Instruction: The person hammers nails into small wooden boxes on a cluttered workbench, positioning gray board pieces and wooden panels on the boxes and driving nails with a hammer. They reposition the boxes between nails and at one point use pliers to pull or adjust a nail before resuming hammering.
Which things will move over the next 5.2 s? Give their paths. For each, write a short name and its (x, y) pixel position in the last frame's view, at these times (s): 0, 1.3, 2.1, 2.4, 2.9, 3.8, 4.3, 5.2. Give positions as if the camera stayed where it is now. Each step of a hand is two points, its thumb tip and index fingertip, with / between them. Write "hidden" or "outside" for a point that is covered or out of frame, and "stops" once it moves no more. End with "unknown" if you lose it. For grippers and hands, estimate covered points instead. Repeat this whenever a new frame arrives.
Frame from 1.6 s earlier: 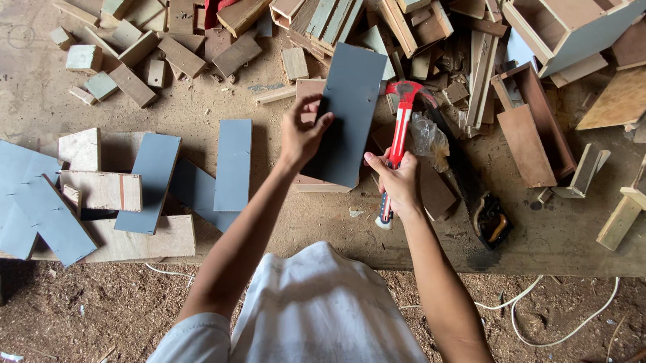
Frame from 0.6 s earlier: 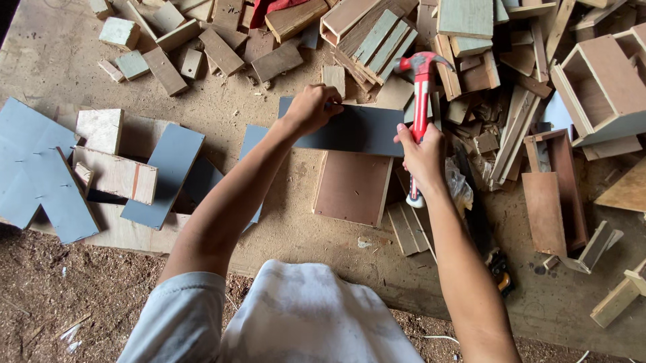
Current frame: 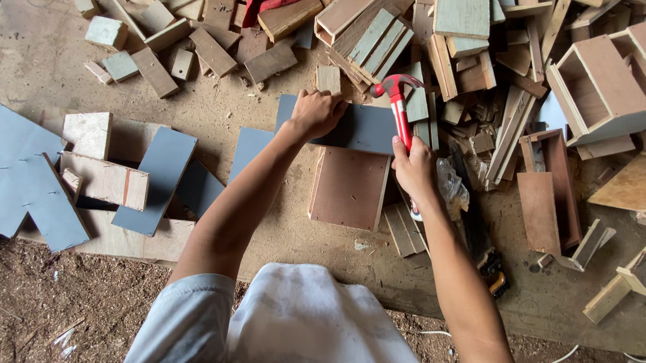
red claw hammer: (403, 131) (443, 222) (419, 216) (435, 229) (415, 255) (400, 250) (425, 257) (424, 252)
gray board with brown back: (338, 125) (402, 200) (384, 177) (383, 177) (384, 182) (376, 181) stops
left hand: (346, 103)/(339, 105) (435, 168)/(438, 151) (388, 138)/(365, 131) (395, 140)/(368, 118) (391, 147)/(371, 112) (387, 143)/(362, 131) (393, 148)/(384, 118) (395, 156)/(393, 127)
right hand: (396, 136)/(399, 149) (421, 224)/(428, 233) (398, 215)/(405, 225) (425, 228)/(416, 239) (413, 258)/(398, 264) (401, 258)/(390, 260) (415, 263)/(402, 264) (416, 261)/(405, 261)

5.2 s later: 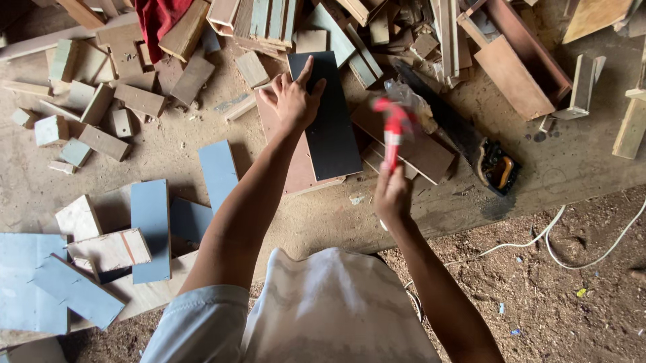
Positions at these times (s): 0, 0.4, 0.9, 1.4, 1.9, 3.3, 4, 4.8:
red claw hammer: (391, 151) (382, 155) (372, 158) (387, 153) (384, 156) (382, 151) (393, 149) (381, 132)
gray board with brown back: (325, 116) (326, 115) (325, 115) (325, 115) (326, 115) (325, 114) (310, 98) (286, 153)
left hand: (324, 82)/(309, 56) (324, 81)/(309, 56) (323, 83)/(310, 56) (323, 82)/(310, 56) (322, 81)/(310, 55) (322, 80)/(310, 56) (277, 66)/(278, 54) (251, 175)/(248, 168)
right hand: (386, 162)/(381, 170) (380, 162)/(378, 171) (373, 168)/(372, 176) (382, 164)/(379, 173) (381, 165)/(379, 175) (379, 164)/(377, 172) (383, 158)/(380, 172) (361, 136)/(375, 144)

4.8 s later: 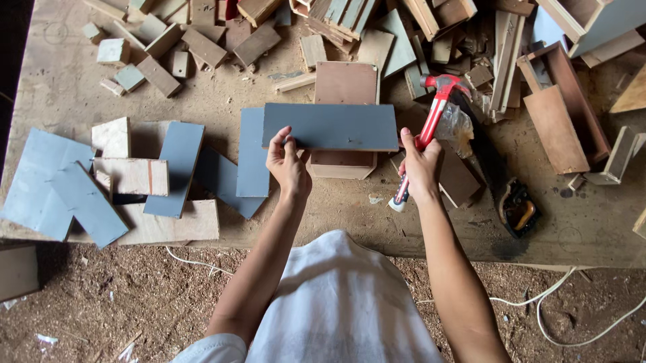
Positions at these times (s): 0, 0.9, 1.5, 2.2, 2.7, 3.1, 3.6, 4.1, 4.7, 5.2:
red claw hammer: (426, 133) (414, 151) (426, 153) (429, 173) (422, 179) (420, 180) (426, 178) (411, 181) (418, 170) (408, 174)
gray board with brown back: (330, 127) (329, 146) (333, 147) (358, 129) (370, 136) (371, 137) (372, 139) (371, 140) (364, 142) (363, 143)
left hand: (291, 138)/(290, 130) (301, 168)/(284, 143) (312, 180)/(339, 135) (357, 168)/(359, 102) (378, 172)/(374, 113) (383, 171)/(377, 111) (380, 140)/(378, 111) (379, 141)/(376, 110) (366, 137)/(343, 139) (367, 138)/(342, 140)
right hand: (406, 131)/(416, 143) (387, 153)/(402, 160) (409, 156)/(413, 168) (420, 181)/(417, 195) (415, 185)/(414, 199) (413, 190)/(410, 196) (415, 187)/(411, 191) (408, 188)/(404, 194) (411, 179)/(409, 189) (406, 183)/(404, 187)

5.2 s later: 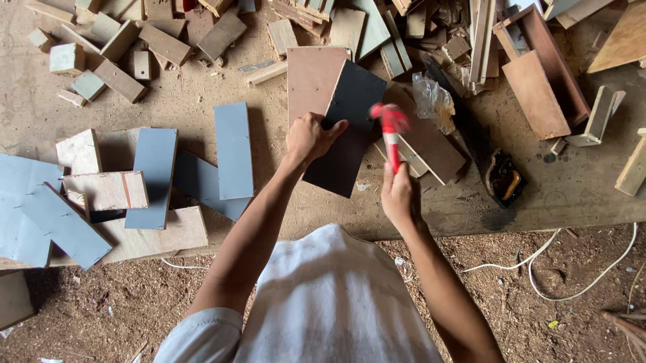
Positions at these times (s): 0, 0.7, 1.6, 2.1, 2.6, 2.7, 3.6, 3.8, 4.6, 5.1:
red claw hammer: (393, 156) (398, 156) (400, 154) (409, 153) (389, 159) (393, 156) (409, 151) (393, 158) (418, 168) (414, 157)
gray board with brown back: (344, 129) (345, 129) (345, 130) (345, 129) (345, 129) (346, 129) (347, 131) (348, 132) (313, 111) (318, 74)
left hand: (348, 124)/(322, 128) (348, 124)/(323, 130) (348, 125)/(323, 129) (348, 125)/(323, 132) (348, 125)/(323, 134) (348, 126)/(323, 136) (350, 127)/(325, 135) (349, 127)/(327, 139) (310, 115)/(305, 123) (297, 90)/(302, 85)
right hand: (392, 166)/(390, 170) (394, 166)/(392, 171) (394, 165)/(390, 169) (398, 163)/(392, 168) (389, 164)/(386, 174) (390, 165)/(387, 174) (398, 162)/(393, 170) (389, 165)/(387, 175) (410, 170)/(403, 182) (407, 165)/(401, 174)

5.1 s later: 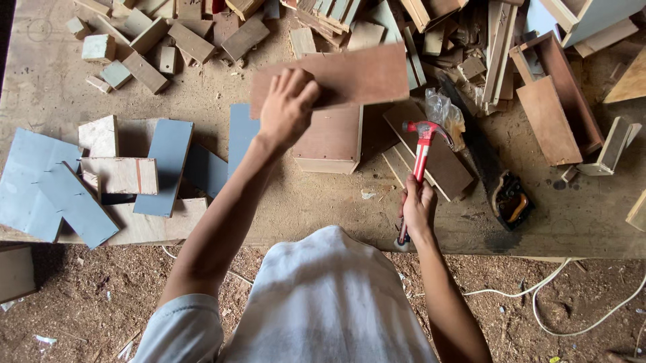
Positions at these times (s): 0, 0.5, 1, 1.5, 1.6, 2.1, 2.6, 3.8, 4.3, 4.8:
red claw hammer: (418, 171) (434, 174) (438, 152) (432, 92) (423, 90) (364, 98) (378, 101) (347, 73) (342, 86) (379, 78)
gray board with brown back: (329, 82) (334, 115) (333, 114) (333, 109) (333, 108) (330, 106) (331, 104) stops
left hand: (307, 95)/(313, 90) (336, 151)/(325, 117) (337, 110)/(326, 93) (337, 104)/(324, 89) (336, 104)/(323, 88) (335, 101)/(322, 85) (337, 98)/(317, 70) (341, 97)/(326, 69) stops
right hand: (410, 178)/(404, 186) (427, 184)/(432, 167) (417, 175)/(426, 161) (438, 56)/(449, 63) (444, 50)/(444, 68) (344, 50)/(362, 67) (373, 68)/(386, 87) (315, 55)/(334, 66) (317, 81)/(336, 90) (365, 55)/(384, 78)

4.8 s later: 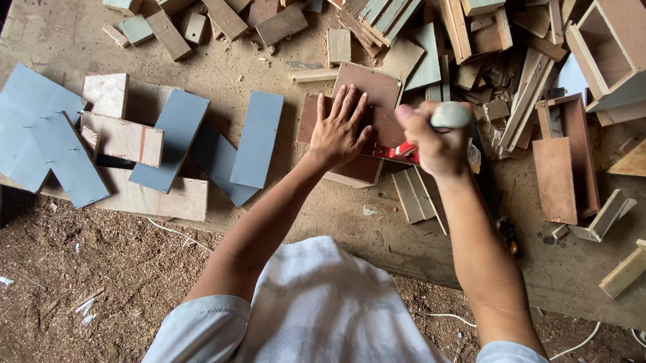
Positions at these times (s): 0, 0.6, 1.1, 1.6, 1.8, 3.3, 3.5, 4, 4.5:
red claw hammer: (424, 136) (458, 152) (485, 151) (448, 142) (432, 128) (397, 83) (403, 82) (402, 100) (404, 102)
gray board with brown back: (361, 128) (365, 128) (364, 132) (327, 135) (326, 132) (315, 129) stops
left hand: (371, 127)/(364, 92) (371, 128)/(363, 93) (368, 132)/(363, 97) (340, 136)/(340, 100) (381, 158)/(379, 127) (356, 138)/(364, 114) (364, 145)/(363, 109) (369, 161)/(365, 112) (359, 140)/(369, 108)
right hand: (417, 111)/(429, 137) (505, 128)/(509, 153) (492, 125)/(505, 144) (456, 94)/(453, 114) (441, 66)/(435, 85) outside/(429, 0) (419, 5)/(418, 26) (425, 42)/(425, 62) (424, 53)/(424, 71)

